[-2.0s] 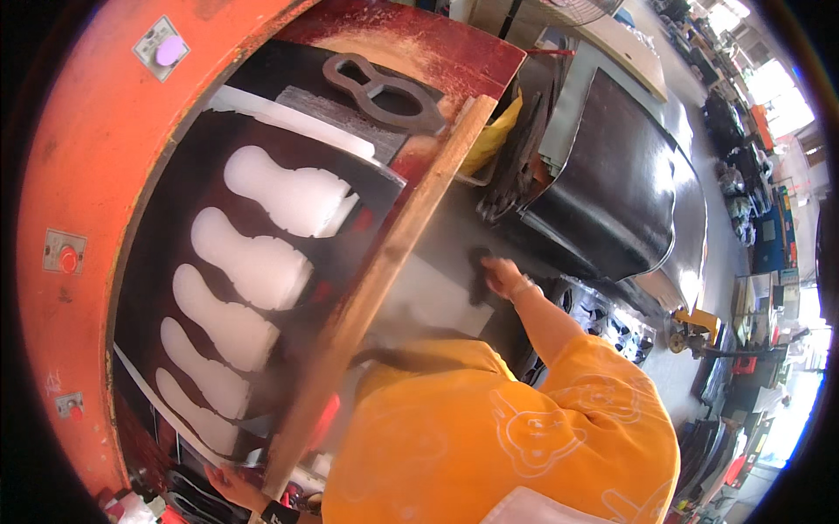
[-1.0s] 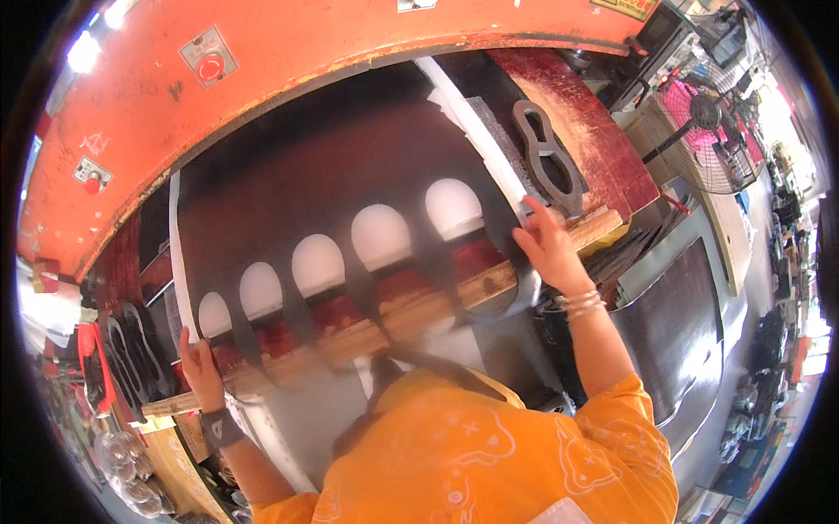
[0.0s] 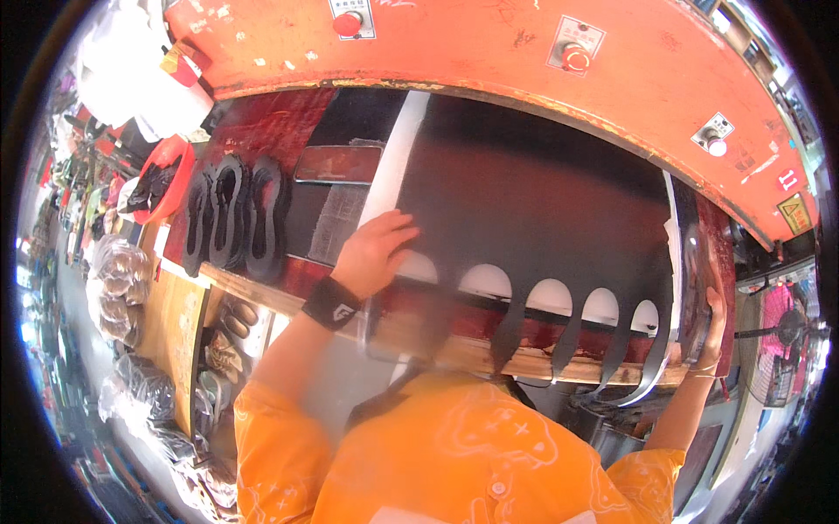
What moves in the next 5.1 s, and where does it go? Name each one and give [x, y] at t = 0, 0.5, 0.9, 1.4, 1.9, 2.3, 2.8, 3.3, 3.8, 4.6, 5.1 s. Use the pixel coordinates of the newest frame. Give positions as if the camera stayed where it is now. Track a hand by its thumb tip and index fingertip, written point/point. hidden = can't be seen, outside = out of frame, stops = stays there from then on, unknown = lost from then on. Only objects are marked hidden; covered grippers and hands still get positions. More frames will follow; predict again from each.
sole-shaped metal cutting die: [699, 295] [451, 174] [440, 164] [442, 166] [450, 177] [457, 150] [464, 129] hidden hidden [481, 162] [505, 163]
large black sheet with sole cut-outs: [537, 216] [540, 204] [540, 204] [540, 204] [540, 204] [529, 177] [527, 133] [537, 121] stops
red sliding press table with wooden front rail: [472, 354] [472, 354] [472, 354] [472, 354] [472, 354] [450, 352] [476, 284] [484, 251] [492, 242] [456, 373] [455, 374]
left hand: [403, 253]/[413, 232] [413, 254]/[414, 237] [415, 261]/[410, 245] [416, 261]/[412, 245] [411, 253]/[406, 236] [420, 233]/[421, 218] [456, 212]/[452, 195] [457, 167]/[453, 156] [461, 173]/[458, 157] [441, 321]/[450, 283] [444, 314]/[454, 278]
right hand: [714, 294]/[709, 260] [450, 227]/[456, 174] [427, 220]/[431, 167] [430, 235]/[430, 178] [455, 267]/[464, 202] [461, 231]/[467, 164] [719, 133]/[746, 146] [646, 158]/[656, 146] [552, 212]/[558, 199] [484, 225]/[481, 166] [500, 219]/[497, 171]

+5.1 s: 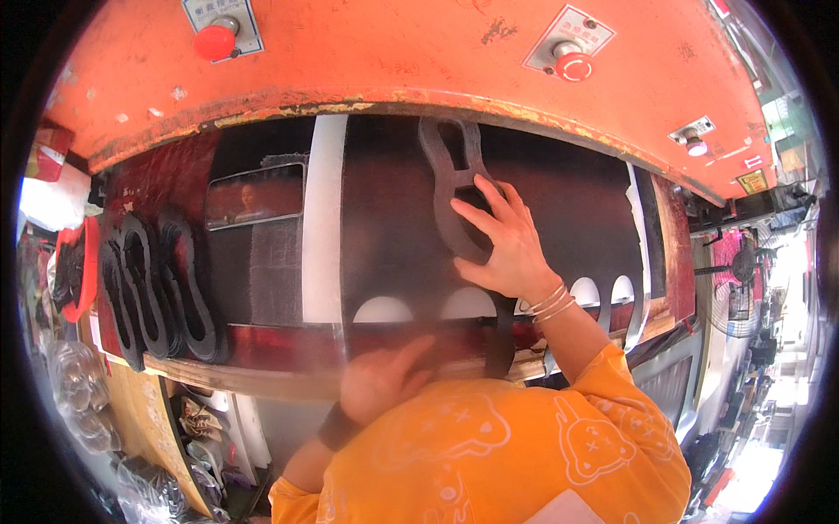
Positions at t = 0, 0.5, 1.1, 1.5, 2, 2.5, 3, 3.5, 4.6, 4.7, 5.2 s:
sole-shaped metal cutting die: [459, 183] [467, 155] [459, 157] [454, 159] [448, 161] [518, 189] [527, 178] hidden [513, 162] [521, 173] [570, 190]
red sliding press table with wooden front rail: [426, 373] [438, 298] [452, 239] [452, 245] [445, 341] [456, 381] [467, 328] [496, 242] [472, 341] [471, 355] [472, 371]
left hand: [427, 376]/[428, 339] [410, 283]/[414, 246] [409, 216]/[409, 180] [406, 226]/[404, 187] [400, 332]/[401, 302] [409, 376]/[412, 349] [400, 317]/[404, 289] [395, 219]/[396, 184] [380, 325]/[377, 292] [380, 347]/[377, 313] [390, 367]/[383, 334]
right hand: [466, 259]/[455, 203] [704, 131]/[723, 143] [533, 233]/[545, 194] [534, 245]/[557, 199] [445, 223]/[459, 157] [522, 254]/[523, 207] [658, 150]/[690, 149] [637, 165]/[650, 152] [505, 216]/[522, 159] [518, 231]/[527, 174] [568, 249]/[574, 206]

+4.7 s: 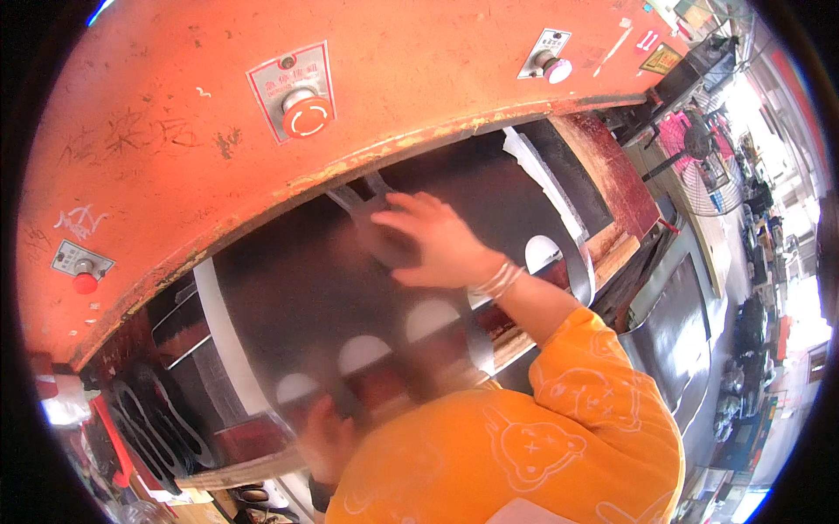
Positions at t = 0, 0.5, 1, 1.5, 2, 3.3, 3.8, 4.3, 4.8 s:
sole-shaped metal cutting die: [374, 216] [437, 200] [440, 174] hidden hidden [497, 174] [495, 147] hidden hidden
red sliding press table with wooden front rail: [433, 390] [442, 404] [409, 349] [393, 289] [391, 284] [457, 388] [415, 322] [397, 281] [409, 287]
left hand: [342, 420]/[322, 396] [358, 433]/[335, 411] [317, 372]/[300, 347] [274, 313]/[260, 289] [267, 312]/[253, 289] [356, 436]/[335, 418] [292, 351]/[282, 339] [260, 310]/[250, 293] [282, 324]/[267, 308]
right hand: [402, 271]/[380, 215] [468, 257]/[451, 213] [511, 119]/[544, 90] [525, 123]/[533, 108] [456, 256]/[460, 236] [510, 216]/[511, 174] [526, 42]/[576, 31] [534, 180]/[538, 190] [541, 206]/[549, 210]

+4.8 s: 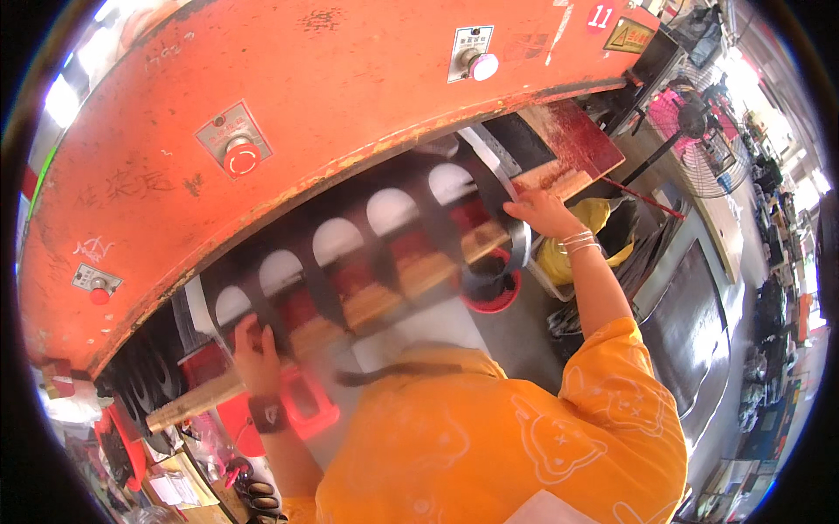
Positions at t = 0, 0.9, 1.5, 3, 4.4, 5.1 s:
sole-shaped metal cutting die: hidden [579, 206] [597, 237] stops
large black sheet with sole cut-outs: [315, 236] [392, 286] [452, 320] [368, 293] [351, 327] [351, 315]
red sliding press table with wooden front rail: [387, 295] [476, 398] stops
bunch of black sole-shaped cut pieces: hidden hidden hidden [456, 335] [182, 259] [376, 454]
left hand: [266, 330]/[254, 317] [285, 467]/[266, 453] [247, 476]/[239, 464] [462, 335]/[459, 313] [153, 293]/[120, 257] [364, 447]/[377, 412]
right hand: [507, 205]/[520, 208] [576, 239]/[577, 208] [597, 354]/[604, 355] [542, 353]/[548, 349] [413, 440]/[421, 435] [420, 451]/[427, 441]

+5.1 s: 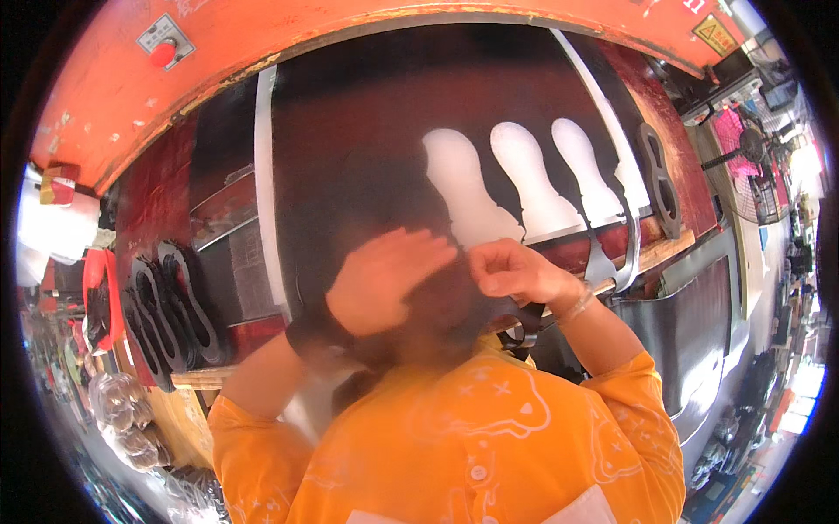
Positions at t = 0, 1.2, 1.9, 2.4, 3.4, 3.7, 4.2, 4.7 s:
large black sheet with sole cut-outs: [406, 177] [442, 108] stops
bunch of black sole-shaped cut pieces: [413, 299] [156, 127] [412, 195] [405, 203] [486, 265] [460, 241] [602, 256] [487, 238]
left hand: [400, 289]/[435, 240] [122, 129]/[102, 81] [356, 213]/[355, 172] [367, 208]/[376, 192] [330, 230]/[366, 197] [419, 270]/[436, 267] [487, 211]/[485, 245] [360, 230]/[398, 238]
right hand: [474, 295]/[480, 292] [416, 291]/[405, 245] [502, 195]/[496, 165] [460, 210]/[465, 191] [532, 198]/[512, 185] [435, 221]/[427, 222] [679, 333]/[669, 326] [640, 288]/[641, 295]

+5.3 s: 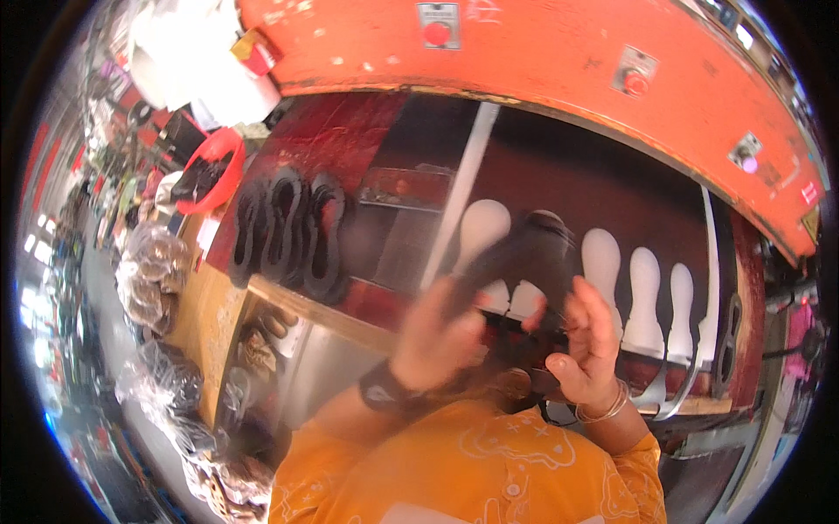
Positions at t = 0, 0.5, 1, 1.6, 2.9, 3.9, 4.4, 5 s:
sole-shaped metal cutting die: [728, 345] [728, 345] [728, 345] [728, 345] [727, 312] [515, 189] stops
large black sheet with sole cut-outs: [583, 216] [583, 216] [577, 228] [576, 227] [587, 234] [603, 221] stops
red sliding press table with wooden front rail: [485, 371] [485, 371] [485, 371] [485, 371] [485, 371] [485, 371] [485, 371] [520, 303]
bunch of black sole-shaped cut pieces: [511, 282] [318, 242] [324, 228] stops
left hand: [458, 305]/[469, 292] [308, 209]/[278, 187] [444, 312]/[432, 261] [451, 225]/[451, 203] [474, 271]/[479, 247] [482, 277]/[480, 243] [477, 264]/[477, 235] [481, 225]/[478, 206]
right hand: [555, 350]/[576, 283] [652, 313]/[656, 297] [701, 363]/[717, 344] [700, 303]/[709, 297] [730, 323]/[735, 294] [497, 246]/[503, 201] [541, 233]/[555, 191] [720, 165]/[745, 168]

